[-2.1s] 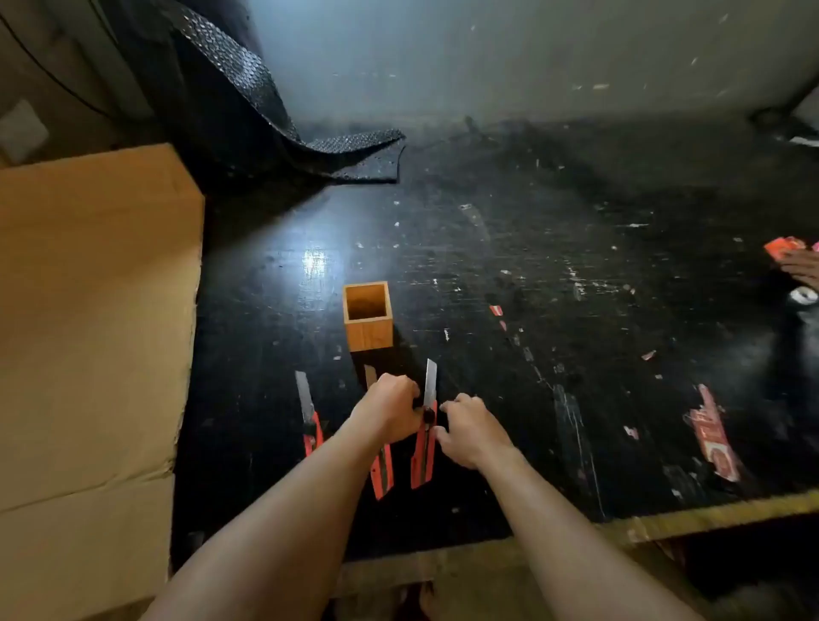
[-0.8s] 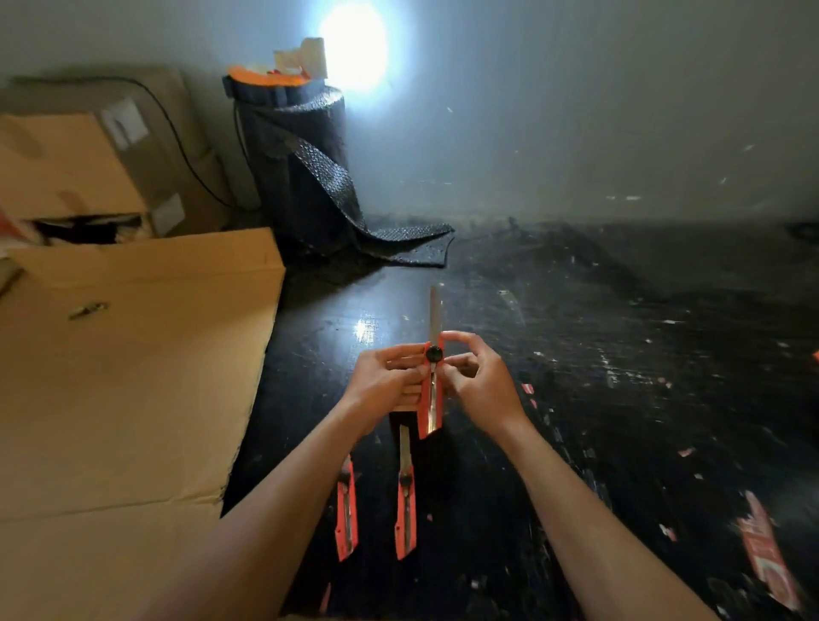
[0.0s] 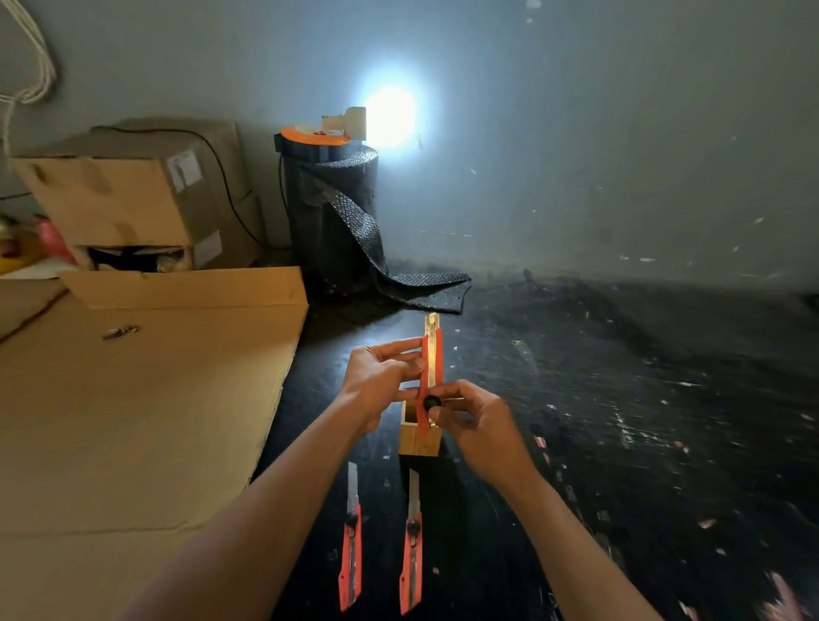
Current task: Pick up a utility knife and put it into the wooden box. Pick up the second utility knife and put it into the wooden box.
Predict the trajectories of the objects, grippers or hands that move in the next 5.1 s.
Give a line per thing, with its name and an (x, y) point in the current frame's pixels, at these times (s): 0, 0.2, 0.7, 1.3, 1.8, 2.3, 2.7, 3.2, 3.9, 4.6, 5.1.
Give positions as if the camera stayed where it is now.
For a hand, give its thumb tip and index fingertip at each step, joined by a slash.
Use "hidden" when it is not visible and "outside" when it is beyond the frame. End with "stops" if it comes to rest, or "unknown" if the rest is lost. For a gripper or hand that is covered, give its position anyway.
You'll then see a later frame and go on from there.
red utility knife: (431, 374) (433, 367) (445, 347) (449, 342) (447, 339) (447, 343) (439, 347) (425, 367) (434, 396) stops
red utility knife: (412, 554) (412, 554) (412, 554) (412, 554) (412, 554) (412, 554) (412, 554) (412, 554) (412, 554) (418, 544) (426, 436)
left hand: (419, 366)/(426, 348) (423, 358)/(427, 338) (432, 341)/(438, 320) (435, 338)/(438, 319) (431, 339)/(432, 319) (433, 348)/(436, 332) (429, 403)/(404, 370) (424, 417)/(423, 397) (409, 478)/(402, 457) (417, 542)/(423, 521) (421, 440)/(424, 415)
right hand: (432, 406)/(427, 393) (435, 405)/(427, 384) (436, 386)/(448, 371) (436, 382)/(445, 366) (435, 385)/(438, 366) (443, 354)/(457, 343) (445, 365)/(443, 359) (438, 387)/(432, 385) (438, 467)/(441, 453) (424, 538)/(423, 526) (436, 437)/(436, 423)

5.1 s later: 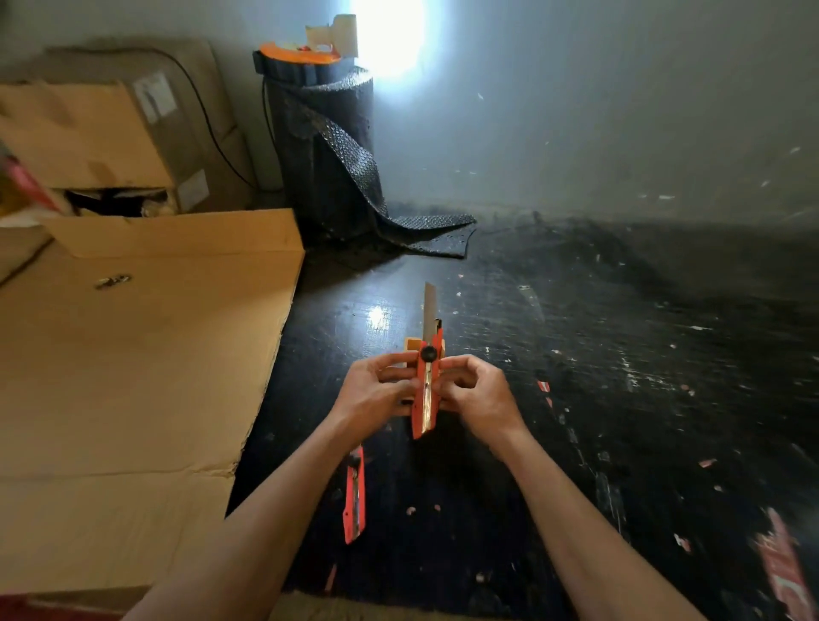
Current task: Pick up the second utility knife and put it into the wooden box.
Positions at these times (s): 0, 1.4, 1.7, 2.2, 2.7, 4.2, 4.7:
red utility knife: (426, 382) (446, 305) (441, 298) (442, 276) (443, 269) (425, 323) (413, 342)
left hand: (420, 385)/(424, 361) (430, 307)/(439, 281) (430, 300)/(435, 276) (430, 281)/(433, 251) (431, 275)/(434, 243) (426, 363)/(396, 327) (417, 365)/(415, 337)
right hand: (436, 383)/(436, 368) (450, 317)/(442, 305) (448, 336)/(440, 324) (430, 314)/(448, 299) (441, 316)/(437, 292) (428, 317)/(428, 315) (420, 338)/(416, 337)

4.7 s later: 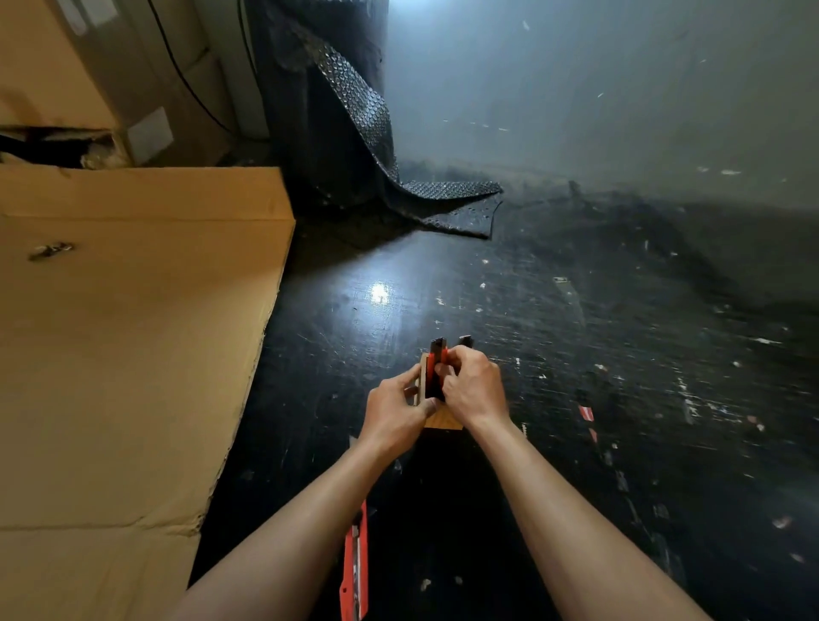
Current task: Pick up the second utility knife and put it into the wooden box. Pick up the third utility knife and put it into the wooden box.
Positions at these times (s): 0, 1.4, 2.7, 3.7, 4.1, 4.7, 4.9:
red utility knife: (356, 553) (355, 571) (514, 334) (557, 313) (561, 309) (548, 306) (523, 306)
left hand: (441, 400)/(437, 359) (352, 568)/(355, 535) (485, 344)/(497, 283) (512, 315)/(534, 259) (514, 310)/(529, 254) (506, 314)/(521, 260) (491, 318)/(498, 267)
right hand: (444, 362)/(438, 358) (362, 566)/(356, 553) (516, 335)/(506, 334) (517, 370)/(547, 355) (519, 366)/(557, 351) (510, 359)/(546, 362) (511, 344)/(532, 332)

